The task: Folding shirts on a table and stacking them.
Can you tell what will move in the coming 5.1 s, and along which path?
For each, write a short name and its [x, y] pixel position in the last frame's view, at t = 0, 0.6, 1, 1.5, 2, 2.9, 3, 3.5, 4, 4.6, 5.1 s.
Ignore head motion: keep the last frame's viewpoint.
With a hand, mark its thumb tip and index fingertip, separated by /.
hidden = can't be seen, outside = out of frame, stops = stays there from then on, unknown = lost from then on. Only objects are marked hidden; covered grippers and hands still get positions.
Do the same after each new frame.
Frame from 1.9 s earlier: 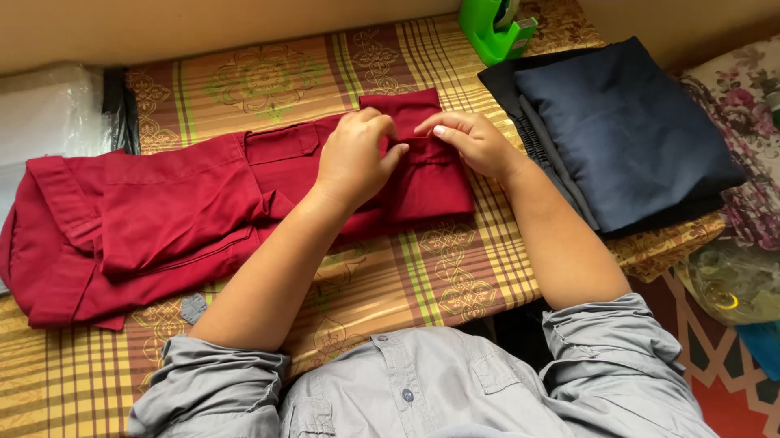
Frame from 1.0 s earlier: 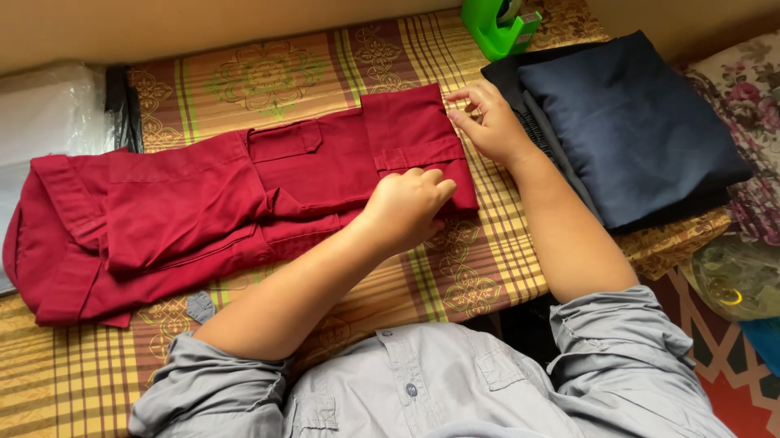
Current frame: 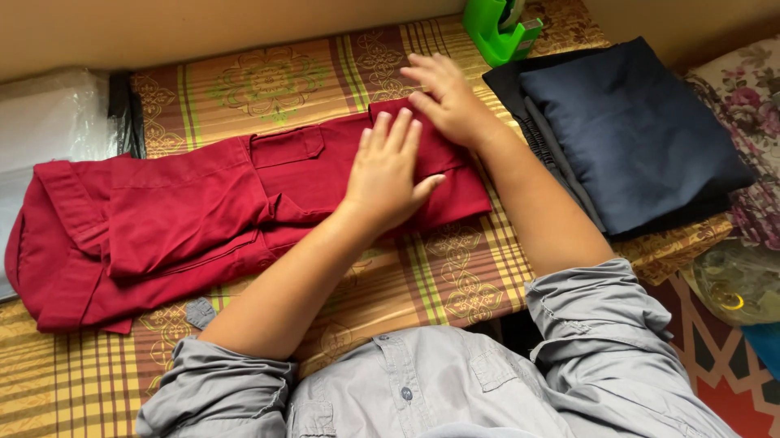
red button-up shirt: [246, 211] [253, 207] [253, 207] [257, 201] [320, 173] [298, 175] [293, 172] [282, 181] [290, 189] [288, 196] [298, 202]
left hand: [441, 179]/[416, 122] [435, 183]/[398, 126] [429, 176]/[422, 151] [431, 156]/[427, 174] [475, 141]/[480, 133] [219, 169]/[224, 110] [194, 189]/[194, 133] [187, 188]/[200, 177] [203, 192]/[212, 189] [189, 142]/[187, 165] [193, 152]/[174, 149]
right hand: [411, 96]/[401, 71] [415, 133]/[427, 84] [446, 133]/[461, 145] [452, 147]/[425, 146] [516, 88]/[489, 95] [539, 105]/[489, 111] [537, 102]/[487, 107] [415, 212]/[410, 137] [403, 231]/[358, 200] [353, 116]/[342, 118] [350, 135]/[357, 121]

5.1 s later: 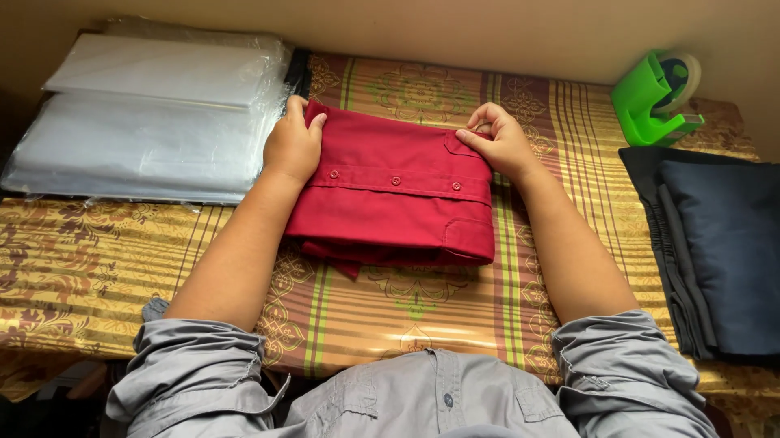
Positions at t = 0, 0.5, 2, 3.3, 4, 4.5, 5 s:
red button-up shirt: [392, 185] [398, 184] [398, 184] [398, 184] [389, 174] [395, 160] [464, 59]
left hand: [322, 116]/[307, 110] [383, 177]/[368, 126] [355, 239]/[354, 141] [388, 226]/[384, 137] [325, 134]/[300, 131] [333, 119]/[334, 112] [376, 66]/[364, 58]
right hand: [458, 138]/[469, 127] [410, 195]/[418, 140] [455, 257]/[447, 157] [419, 241]/[415, 150] [476, 142]/[489, 149] [486, 125]/[493, 111] unknown

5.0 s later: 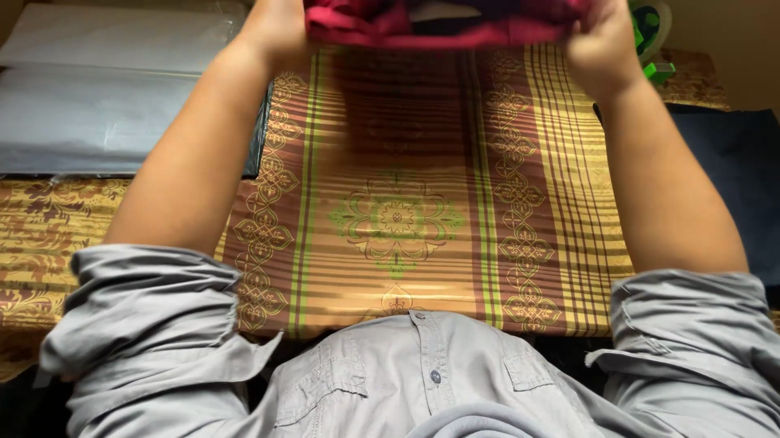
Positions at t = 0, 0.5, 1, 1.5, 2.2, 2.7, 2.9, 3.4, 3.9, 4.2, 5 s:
red button-up shirt: [441, 22] [417, 159] [420, 158] [420, 158] [421, 155] [415, 154] [417, 154] [420, 156] [420, 156] [420, 156] [412, 155]
left hand: [351, 31]/[338, 22] [342, 198]/[342, 180] [414, 169]/[408, 91] [401, 171]/[399, 107] [340, 227]/[324, 204] [340, 214]/[333, 196] [336, 200]/[339, 190] [381, 219]/[385, 160] [383, 217]/[380, 169] [406, 141]/[392, 82] [320, 169]/[307, 171]

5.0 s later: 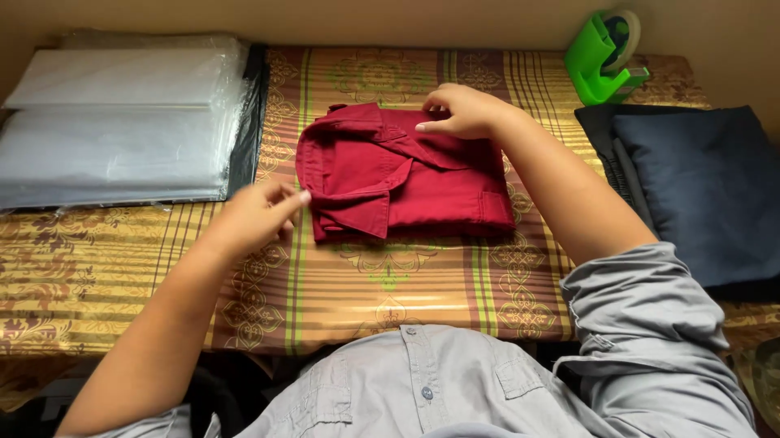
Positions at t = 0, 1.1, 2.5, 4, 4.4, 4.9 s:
red button-up shirt: [405, 173] [427, 179] [420, 167] stops
left hand: [312, 193]/[300, 194] [341, 110]/[338, 98] [431, 143]/[379, 93] [431, 239]/[407, 183] [420, 277]/[410, 204] [395, 229]/[395, 195]
right hand: [418, 130]/[426, 112] [483, 163]/[482, 155] [425, 134]/[452, 90] [427, 230]/[435, 172] [434, 274]/[425, 214] [471, 206]/[462, 177]

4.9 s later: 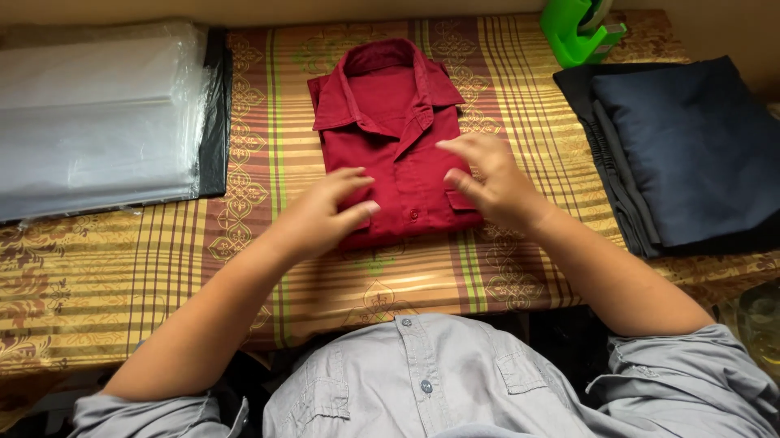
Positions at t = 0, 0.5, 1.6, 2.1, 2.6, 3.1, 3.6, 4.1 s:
red button-up shirt: [394, 146] [397, 142] [657, 72] [764, 129] stops
left hand: [372, 210]/[370, 175] [330, 143]/[327, 146] [585, 97]/[540, 21] [704, 131]/[647, 78] [736, 175]/[661, 87] [699, 246]/[758, 199] [661, 277]/[724, 214] [649, 286]/[711, 214]
right hand: [447, 181]/[437, 151] [439, 142]/[453, 132] [707, 56]/outside outside outside [739, 78]/[752, 44] [699, 95]/[713, 63] [657, 81]/[661, 54]

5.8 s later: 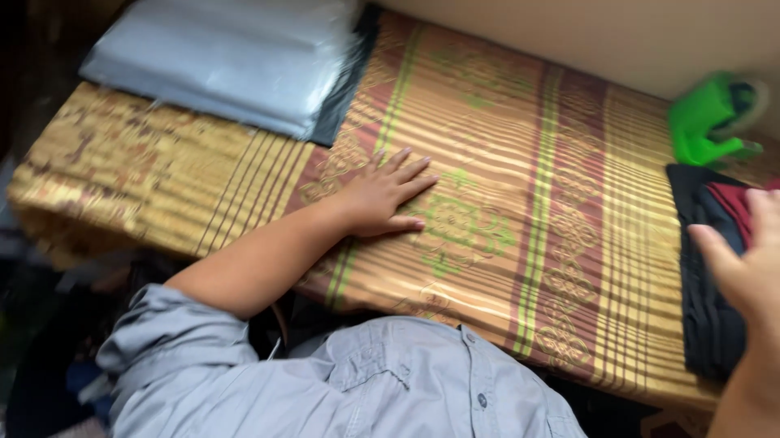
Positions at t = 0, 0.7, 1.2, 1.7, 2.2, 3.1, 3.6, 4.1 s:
blue striped shirt: hidden [81, 382] [81, 382] [102, 379] outside [433, 114] [521, 95] [519, 91]
left hand: [422, 226]/[436, 176] [304, 300]/[310, 252] [190, 360]/[162, 324] [161, 353]/[151, 343] [39, 286]/[74, 283] [400, 184]/[355, 64] [506, 37]/outside [518, 80]/[491, 48]
right hand: [664, 224]/[704, 184] [314, 230]/[298, 175] [237, 303]/[210, 282] [242, 305]/[219, 286] [239, 303]/[201, 276] [499, 70]/[518, 35] [619, 40]/[636, 52] [587, 88]/[598, 71]

